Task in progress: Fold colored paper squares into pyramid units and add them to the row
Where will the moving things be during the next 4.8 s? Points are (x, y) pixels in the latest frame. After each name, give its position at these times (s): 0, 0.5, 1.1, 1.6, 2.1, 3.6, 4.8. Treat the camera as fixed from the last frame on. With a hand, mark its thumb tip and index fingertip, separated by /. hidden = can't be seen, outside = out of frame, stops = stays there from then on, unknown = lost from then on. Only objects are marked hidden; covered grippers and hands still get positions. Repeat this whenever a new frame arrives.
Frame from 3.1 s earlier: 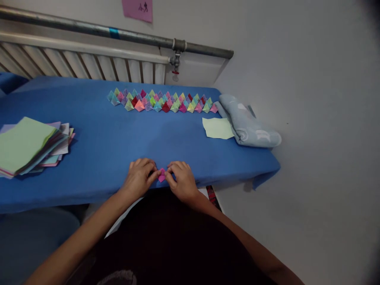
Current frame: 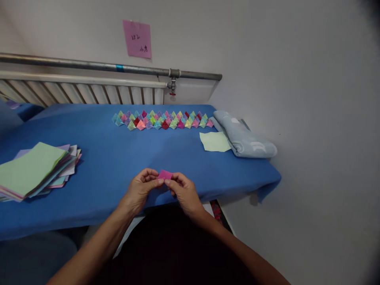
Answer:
magenta folded paper unit: (165, 176) (165, 182) (166, 183) (165, 196) (165, 193) stops
left hand: (163, 180)/(156, 175) (162, 184)/(161, 186) (161, 184)/(163, 184) (160, 201)/(164, 199) (161, 197)/(162, 197) (162, 190)/(160, 192) (154, 204)/(162, 195)
right hand: (166, 180)/(167, 181) (168, 184)/(166, 187) (169, 185)/(166, 186) (169, 200)/(164, 196) (169, 195)/(168, 197) (169, 189)/(171, 193) (165, 191)/(171, 192)

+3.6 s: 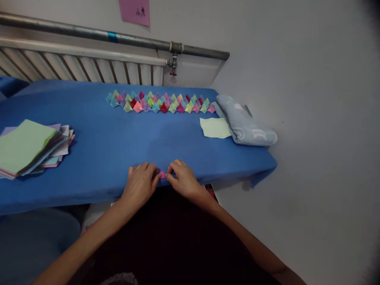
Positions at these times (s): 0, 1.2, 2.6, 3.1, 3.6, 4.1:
left hand: (160, 172)/(157, 175) (151, 185)/(160, 177) (153, 187)/(162, 177) (151, 187)/(160, 177) (150, 186)/(160, 178) (161, 176)/(163, 168)

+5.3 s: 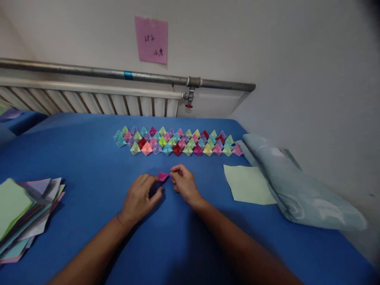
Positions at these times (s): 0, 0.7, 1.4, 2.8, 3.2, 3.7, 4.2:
magenta folded paper unit: (162, 177) (165, 180) (162, 180) (159, 179) (156, 178) (160, 184) (160, 189)
left hand: (159, 186)/(160, 182) (163, 178)/(165, 179) (160, 181)/(162, 181) (158, 180)/(156, 177) (154, 177)/(154, 174) (157, 183)/(162, 175) (157, 182)/(161, 184)
right hand: (171, 172)/(172, 172) (167, 178)/(163, 179) (165, 180)/(164, 185) (166, 181)/(163, 184) (165, 183)/(162, 186) (165, 182)/(161, 183) (163, 183)/(162, 187)

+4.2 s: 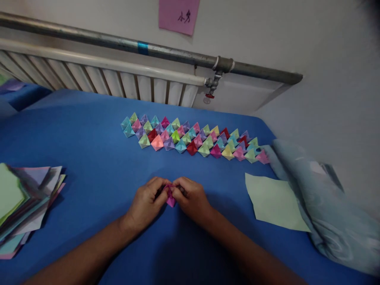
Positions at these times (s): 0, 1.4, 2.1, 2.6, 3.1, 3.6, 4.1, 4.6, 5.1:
magenta folded paper unit: (170, 196) (170, 189) (170, 192) (170, 196) (170, 199) (171, 191) (172, 187) stops
left hand: (168, 187)/(172, 189) (164, 185)/(170, 179) (168, 186)/(171, 186) (166, 186)/(171, 185) (166, 186)/(168, 192) (169, 189)/(170, 182) (166, 183)/(166, 179) (161, 182)/(163, 180) (163, 188)/(172, 188)
right hand: (174, 188)/(172, 193) (179, 189)/(175, 184) (176, 188)/(171, 183) (175, 189)/(168, 188) (172, 188)/(169, 192) (176, 183)/(171, 184) (178, 183)/(175, 182) (186, 193)/(181, 193) (186, 192)/(176, 187)

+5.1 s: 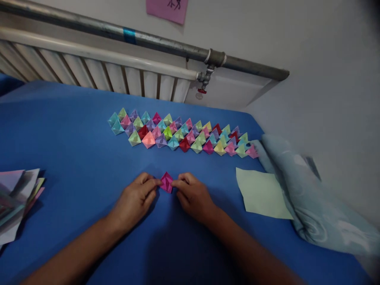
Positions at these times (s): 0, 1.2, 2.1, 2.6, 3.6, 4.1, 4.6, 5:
magenta folded paper unit: (167, 183) (168, 183) (120, 136) (122, 135) (123, 135) (118, 137) stops
left hand: (155, 186)/(165, 186) (166, 194)/(171, 189) (118, 143)/(120, 144) (119, 141)/(121, 138) (120, 141)/(122, 137) unknown
right hand: (180, 189)/(169, 184) (183, 183)/(175, 183) (183, 178)/(176, 179) (181, 177)/(174, 179) (180, 177)/(173, 179) (178, 179)/(172, 177) (218, 201)/(215, 188) (254, 205)/(249, 194)

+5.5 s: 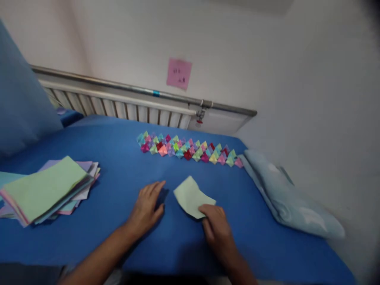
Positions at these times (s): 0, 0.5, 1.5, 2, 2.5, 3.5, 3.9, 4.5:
light green paper square: (192, 198) (176, 228) (151, 241) (152, 229) (153, 230) (157, 235) (151, 233) (150, 228)
left hand: (161, 203)/(166, 184) (151, 235)/(160, 231) (130, 254)/(142, 254) (133, 255)/(137, 250) (134, 243)/(140, 232) (153, 242)/(158, 244) (144, 242)/(150, 242) (151, 247)/(153, 245)
right hand: (210, 216)/(200, 209) (198, 250)/(187, 241) (179, 252)/(171, 251) (174, 235)/(168, 214) (173, 225)/(170, 208) (174, 233)/(169, 227) (174, 244)/(164, 238) (171, 237)/(169, 238)

